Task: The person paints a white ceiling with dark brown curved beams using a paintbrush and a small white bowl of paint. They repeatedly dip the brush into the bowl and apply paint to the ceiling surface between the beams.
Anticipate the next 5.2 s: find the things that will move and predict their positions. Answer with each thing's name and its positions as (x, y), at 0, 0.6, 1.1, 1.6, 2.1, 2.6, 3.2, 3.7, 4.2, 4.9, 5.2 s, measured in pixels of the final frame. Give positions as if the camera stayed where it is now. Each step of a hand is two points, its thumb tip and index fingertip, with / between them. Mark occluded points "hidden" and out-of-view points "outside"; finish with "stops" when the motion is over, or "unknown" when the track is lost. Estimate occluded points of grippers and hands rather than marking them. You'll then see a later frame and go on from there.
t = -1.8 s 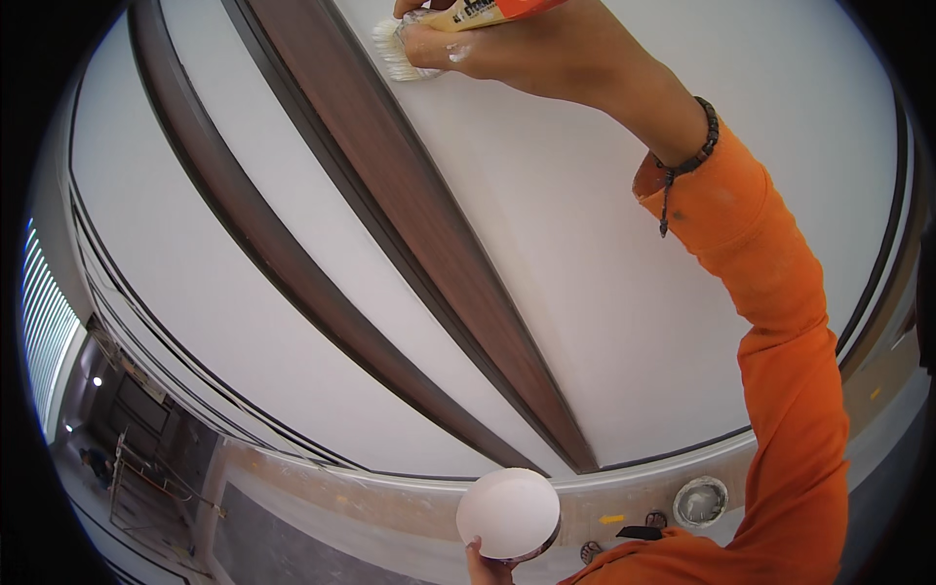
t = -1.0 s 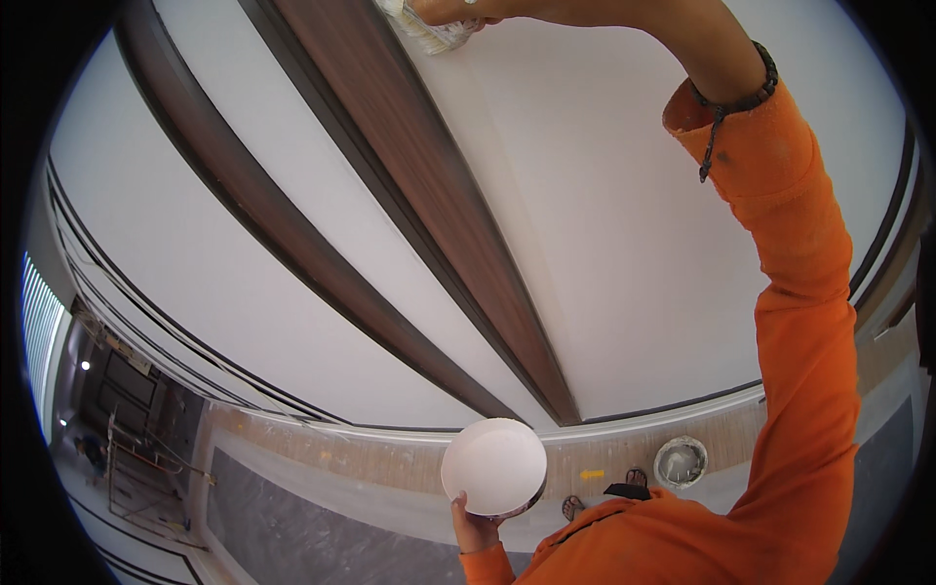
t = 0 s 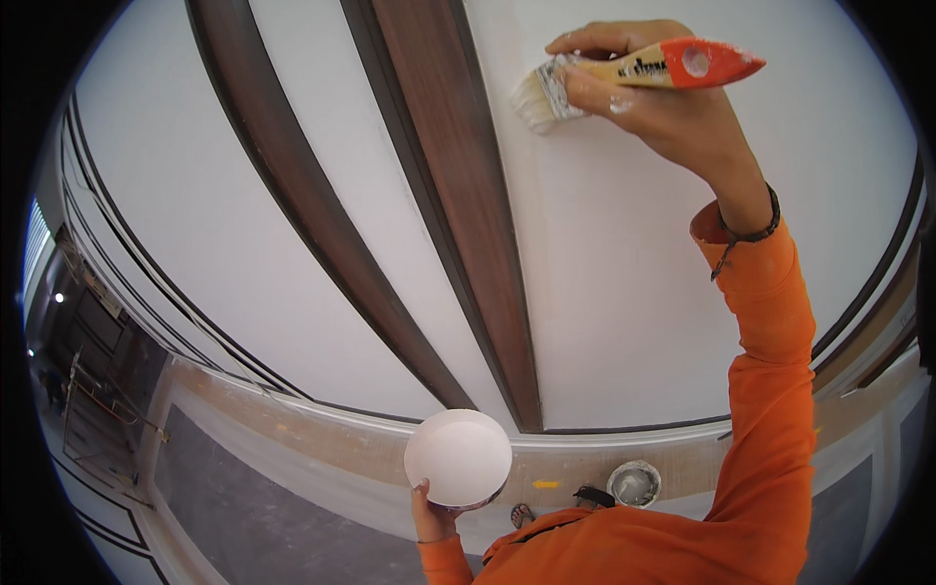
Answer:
wooden paintbrush with orange tip: (622, 72) (598, 131) (568, 405) (537, 415) (541, 438) (559, 409) (575, 411) (563, 430) (561, 426) (587, 379) (585, 310)
small white paint bowl: (458, 459) (464, 458) (494, 437) (489, 445) (489, 447) (490, 449) (492, 449) (490, 452) (498, 445) stops
left hand: (422, 481)/(431, 466) (429, 481)/(436, 466) (455, 464)/(450, 443) (452, 469)/(447, 449) unknown
right hand: (572, 79)/(568, 59) (558, 119)/(561, 96) (538, 419)/(534, 403) (506, 428)/(501, 413) (520, 452)/(513, 431) (553, 391)/(561, 411) (578, 379)/(580, 410) (582, 423)/(564, 419) (576, 451)/(576, 410) (599, 404)/(622, 363) (573, 322)/(586, 291)

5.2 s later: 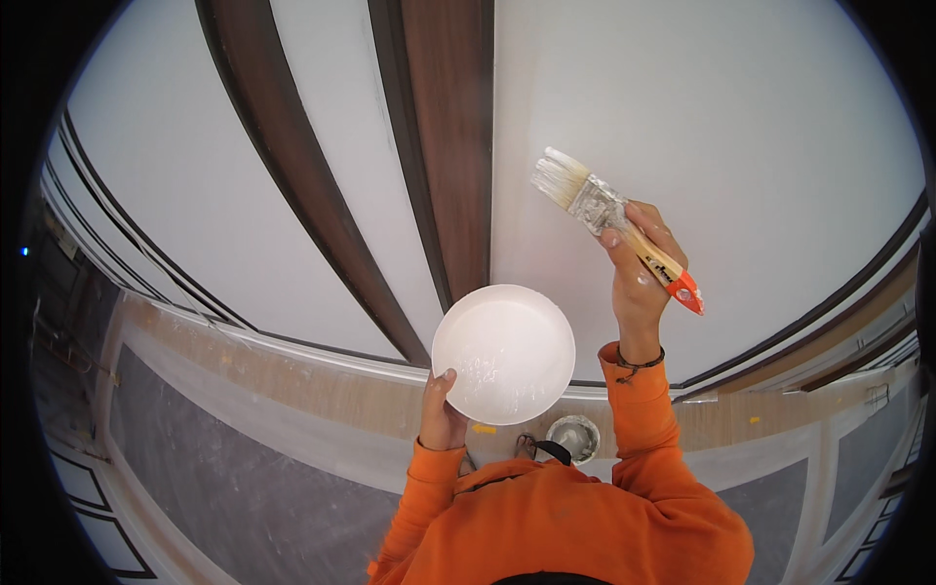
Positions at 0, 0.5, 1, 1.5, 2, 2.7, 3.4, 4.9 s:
wooden paintbrush with orange tip: (617, 224) (633, 134) (692, 9) (637, 191) (596, 205) (617, 139) (641, 79) outside
small white paint bowl: (503, 354) (466, 379) (464, 376) (465, 380) (464, 381) (457, 380) stops
left hand: (447, 370)/(463, 347) (423, 398)/(433, 383) (423, 394)/(432, 380) (423, 396)/(435, 385) (423, 397)/(435, 386) (416, 402)/(429, 387) stops
right hand: (604, 233)/(620, 208) (612, 132)/(621, 105) outside (609, 176)/(614, 156) (563, 205)/(577, 176) (577, 139)/(598, 102) (592, 73)/(614, 46) outside

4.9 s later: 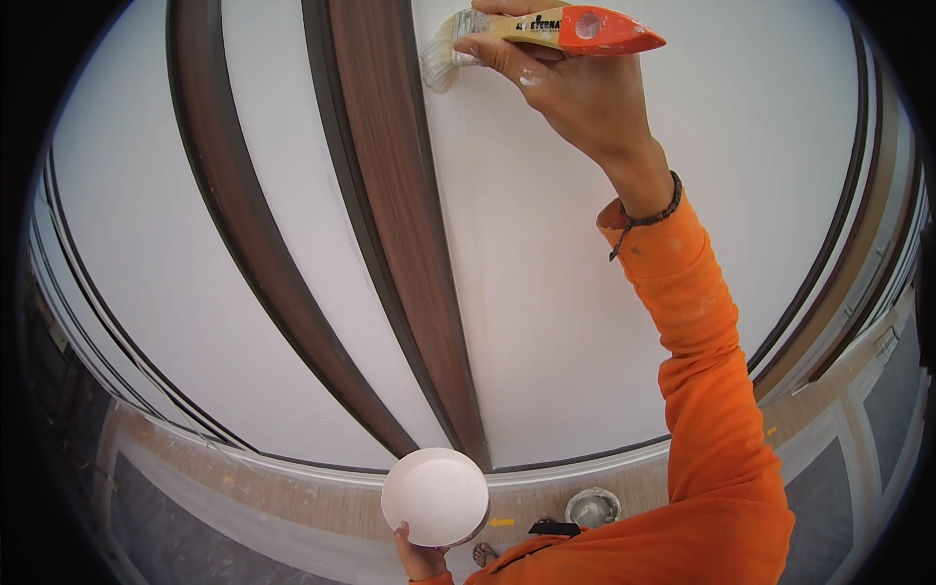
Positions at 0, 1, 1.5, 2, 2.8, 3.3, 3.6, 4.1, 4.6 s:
wooden paintbrush with orange tip: (526, 28) outside outside outside (565, 277) (563, 175) (558, 181) (577, 142) (542, 155)
right hand: (463, 52)/(485, 19) outside outside outside (532, 263)/(550, 254) (506, 170)/(532, 121) (503, 179)/(518, 130) (524, 141)/(548, 88) (485, 149)/(490, 104)

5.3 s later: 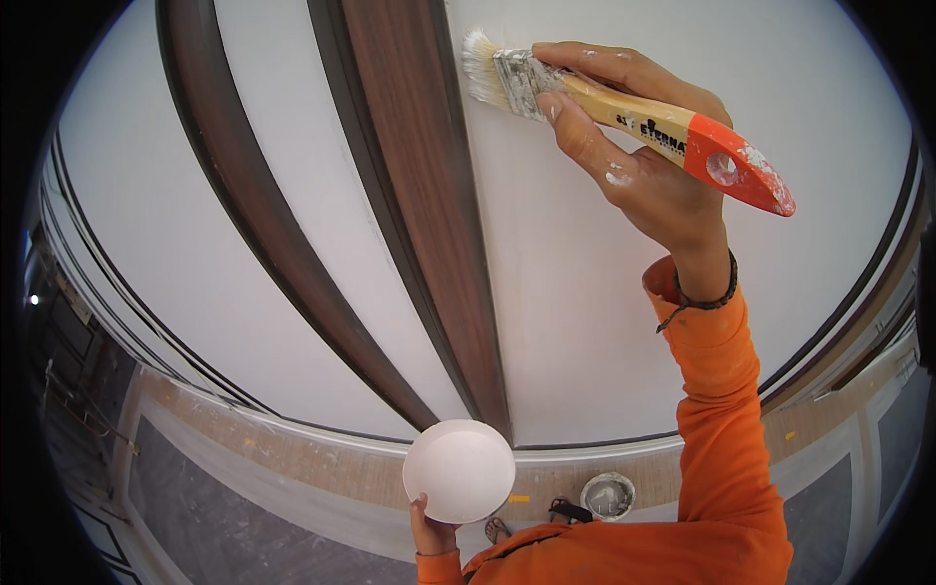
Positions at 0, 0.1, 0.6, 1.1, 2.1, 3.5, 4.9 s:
wooden paintbrush with orange tip: (614, 111) (613, 116) (600, 127) (599, 137) (573, 228) (547, 314) (548, 306)
small white paint bowl: (458, 471) (456, 472) (453, 475) (452, 476) (443, 482) stops
left hand: (418, 495)/(428, 476) (417, 497)/(427, 478) (415, 500)/(424, 479) (413, 500)/(423, 480) (403, 507)/(412, 485) stops
right hand: (550, 96)/(542, 59) (548, 102)/(541, 64) (541, 124)/(528, 81) (536, 135)/(530, 94) (528, 225)/(530, 182) (520, 295)/(526, 270) (517, 295)/(518, 270)

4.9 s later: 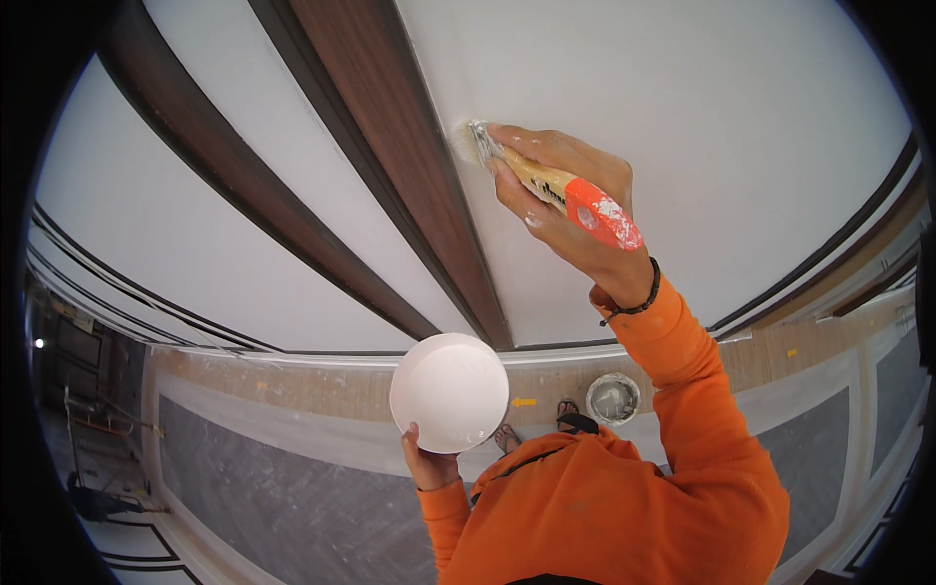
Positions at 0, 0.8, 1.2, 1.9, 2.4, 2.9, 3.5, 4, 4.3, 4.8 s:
wooden paintbrush with orange tip: (541, 178) (542, 147) (546, 131) (541, 92) (591, 99) (547, 189) (546, 210) (537, 218) (541, 223) (533, 249)
right hand: (502, 168)/(499, 136) (500, 132)/(506, 94) (502, 120)/(506, 81) (479, 73)/(497, 33) (530, 54)/(555, 30) (516, 162)/(521, 136) (511, 192)/(512, 164) (509, 215)/(511, 183) (511, 219)/(514, 189) (512, 240)/(510, 216)

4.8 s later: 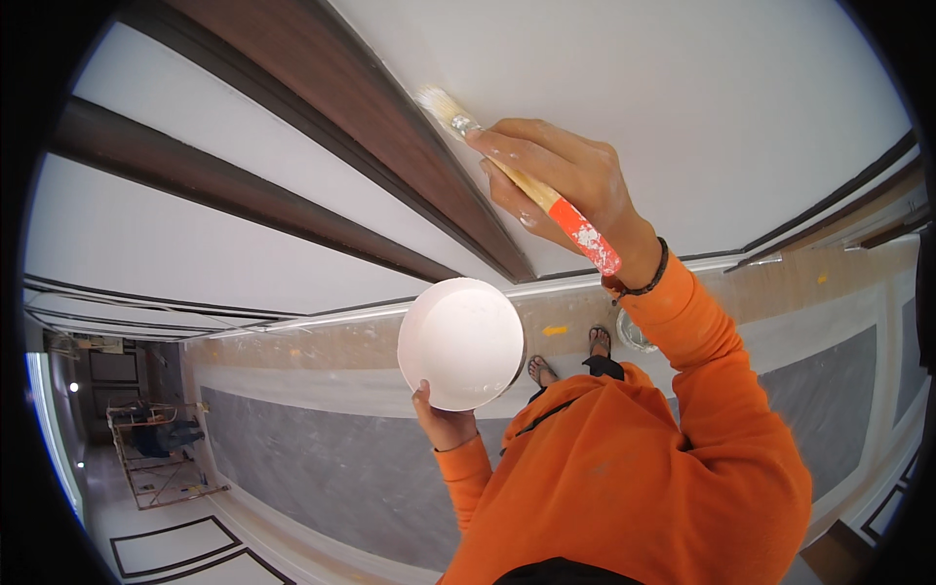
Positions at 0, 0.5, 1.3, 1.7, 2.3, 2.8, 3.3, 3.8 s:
wooden paintbrush with orange tip: (519, 177) (530, 200) hidden hidden hidden hidden hidden hidden
small white paint bowl: (461, 344) (462, 340) (460, 332) (461, 333) (457, 310) (460, 292) (463, 294) (470, 303)
left hand: (418, 382)/(427, 355) (419, 382)/(430, 355) (424, 377)/(434, 346) (434, 383)/(440, 356) (431, 361)/(437, 336) (441, 353)/(445, 330) stops
right hand: (494, 169)/(482, 141) (515, 194)/(496, 173) unknown

